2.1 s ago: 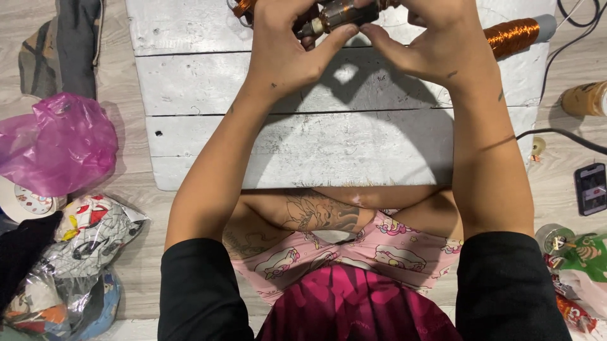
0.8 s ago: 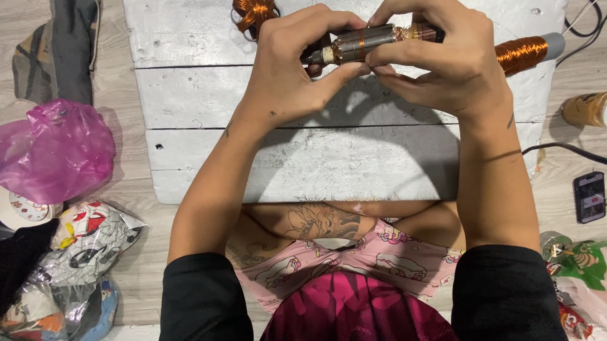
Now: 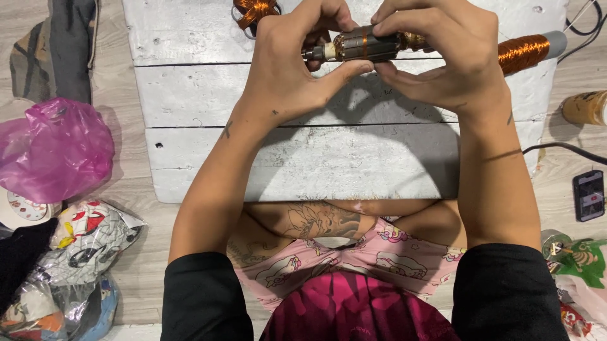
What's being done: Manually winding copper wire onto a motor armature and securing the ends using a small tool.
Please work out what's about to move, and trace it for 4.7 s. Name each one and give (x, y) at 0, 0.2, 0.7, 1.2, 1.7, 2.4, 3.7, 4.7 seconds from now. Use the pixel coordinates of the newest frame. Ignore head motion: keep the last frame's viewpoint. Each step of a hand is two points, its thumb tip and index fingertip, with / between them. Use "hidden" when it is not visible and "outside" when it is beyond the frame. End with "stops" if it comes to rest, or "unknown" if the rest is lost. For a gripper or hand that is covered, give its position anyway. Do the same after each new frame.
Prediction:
thin copper wire strand: (365, 44) (365, 43) (361, 44) (358, 45) (358, 48) (357, 54) (359, 55) (362, 48)
left hand: (369, 67)/(352, 24) (371, 68)/(358, 26) (368, 67)/(360, 25) (366, 69)/(356, 30) (364, 70)/(357, 34) (359, 69)/(359, 32) (367, 71)/(360, 37) (367, 68)/(362, 30)
right hand: (372, 54)/(381, 29) (373, 53)/(381, 30) (372, 59)/(375, 34) (369, 59)/(372, 40) (367, 62)/(368, 44) (364, 63)/(363, 46) (358, 62)/(358, 41) (367, 66)/(370, 49)

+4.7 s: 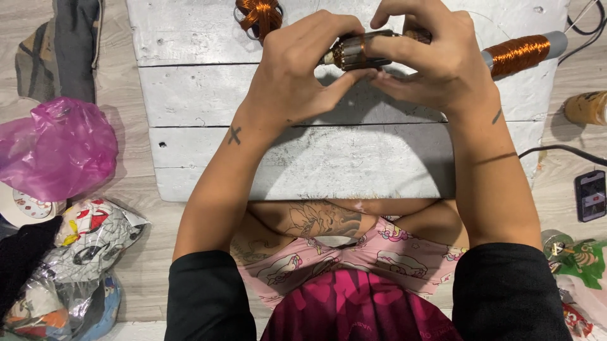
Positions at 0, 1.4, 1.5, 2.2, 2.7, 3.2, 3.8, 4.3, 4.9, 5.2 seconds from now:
metal motor armature: (365, 51) (373, 60) (372, 61) (374, 64) (372, 67) (375, 70) (372, 70) (371, 49) (322, 3) (329, 12)
thin copper wire strand: (363, 49) (368, 58) (368, 59) (370, 63) (372, 65) (371, 65) (370, 68) (357, 47) (340, 20) (348, 20)
left hand: (368, 69)/(364, 31) (366, 75)/(367, 43) (366, 75)/(367, 43) (366, 79)/(374, 42) (374, 77)/(358, 58) (377, 77)/(368, 50) (370, 75)/(364, 53) (367, 66)/(369, 39) (327, 13)/outside (315, 9)/(342, 5)
right hand: (368, 67)/(371, 51) (363, 77)/(375, 60) (363, 78)/(374, 61) (366, 60)/(380, 67) (361, 61)/(380, 55) (359, 57)/(380, 47) (363, 60)/(373, 48) (365, 52)/(386, 12) (348, 33)/(349, 23) (360, 28)/(356, 22)

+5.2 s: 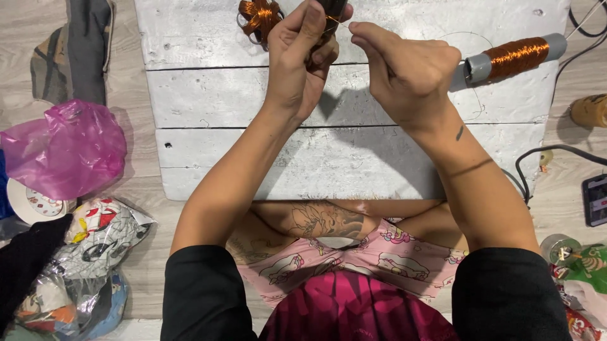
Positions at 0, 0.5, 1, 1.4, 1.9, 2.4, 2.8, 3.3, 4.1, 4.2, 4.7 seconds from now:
metal motor armature: (328, 17) (330, 22) (339, 26) (340, 32) (343, 42) (363, 75) (386, 97) (375, 65) (347, 19) (345, 18) (340, 17)
thin copper wire strand: (347, 24) (353, 27) (360, 30) (359, 37) (359, 48) (369, 56) (376, 61) (379, 56) (357, 29) stops
left hand: (314, 14)/(341, 10) (313, 18)/(344, 14) (314, 14)/(357, 10) (315, 18)/(353, 23) (318, 23)/(356, 28) (351, 74)/(382, 67) (381, 118)/(375, 92) (381, 81)/(377, 55) (356, 31)/outside (357, 30)/outside (361, 26)/(340, 5)
right hand: (360, 32)/(355, 26) (360, 31)/(361, 23) (368, 34)/(373, 26) (368, 38)/(372, 30) (369, 41)/(370, 41) (371, 60)/(376, 48) (393, 57)/(391, 58) (390, 47)/(396, 51) (369, 35)/(362, 33) stops

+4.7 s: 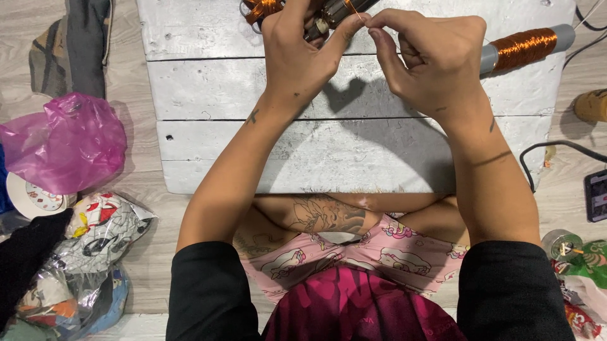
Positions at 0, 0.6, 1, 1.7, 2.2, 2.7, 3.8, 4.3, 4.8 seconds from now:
metal motor armature: (343, 9) (337, 10) (334, 10) (331, 7) (329, 5) (322, 4) (339, 13) (343, 18) (348, 20)
thin copper wire strand: (362, 20) (360, 22) (367, 20) (363, 22) (364, 30) (369, 24) (372, 20) (372, 27) (374, 29)
left hand: (364, 18)/outside (363, 18)/outside (362, 17)/outside (354, 17)/outside (351, 15)/outside (344, 9)/outside (317, 12)/outside (315, 14)/outside (319, 10)/(361, 10)
right hand: (374, 24)/(369, 25) (371, 25)/(366, 23) (376, 22)/(377, 23) (376, 22)/(372, 26) (378, 29)/(372, 32) (386, 23)/(377, 25) (390, 14)/(386, 18) (392, 22)/(388, 24) (391, 20)/(390, 21)

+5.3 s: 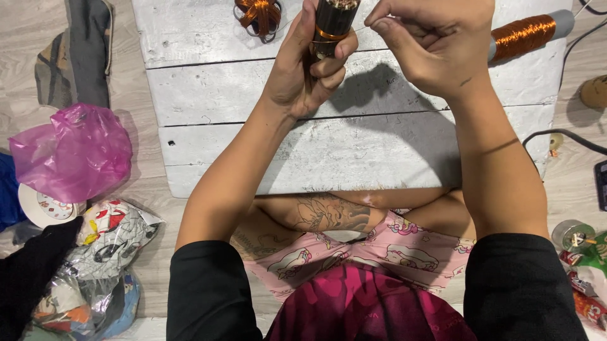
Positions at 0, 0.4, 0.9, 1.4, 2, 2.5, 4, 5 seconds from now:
metal motor armature: (333, 23) (337, 29) (351, 37) (359, 55) (386, 98) (385, 69) (321, 17) (317, 12)
thin copper wire strand: (360, 28) (362, 31) hidden hidden (372, 59) (378, 49) (353, 12) (351, 13)
left hand: (302, 10)/(348, 7) (310, 15)/(351, 10) (320, 31)/(363, 36) (334, 48)/(379, 59) (376, 110)/(384, 90) (388, 88)/(379, 61) (348, 11)/(335, 4) (343, 10)/(336, 3)
right hand: (376, 18)/(375, 17) (375, 19)/(375, 20) (377, 24)/(378, 10) (374, 31)/(375, 29) (374, 53)/(391, 41) (382, 33)/(401, 29) (364, 17)/(356, 10) (365, 15)/(356, 13)

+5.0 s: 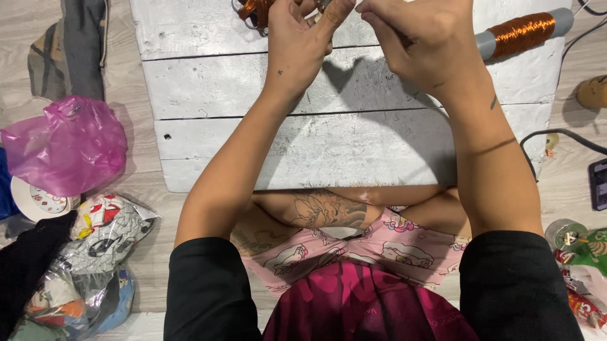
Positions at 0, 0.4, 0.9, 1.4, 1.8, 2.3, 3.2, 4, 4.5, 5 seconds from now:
metal motor armature: (322, 6) (321, 5) (317, 4) (312, 2) outside (334, 5) (338, 11) (370, 14) (363, 31) (371, 33)
left hand: (349, 4)/outside (348, 4)/outside outside outside (315, 0)/(340, 0) (314, 5)/outside (321, 1)/(352, 1) (371, 29)/(367, 10) (370, 37)/(362, 25) (364, 38)/(362, 31)
right hand: (371, 10)/(362, 7) (371, 15)/(366, 21) (375, 22)/(367, 25) (379, 5)/(373, 6) (379, 7)/(374, 13) (383, 6)/(378, 9) (381, 7)/(379, 4) unknown

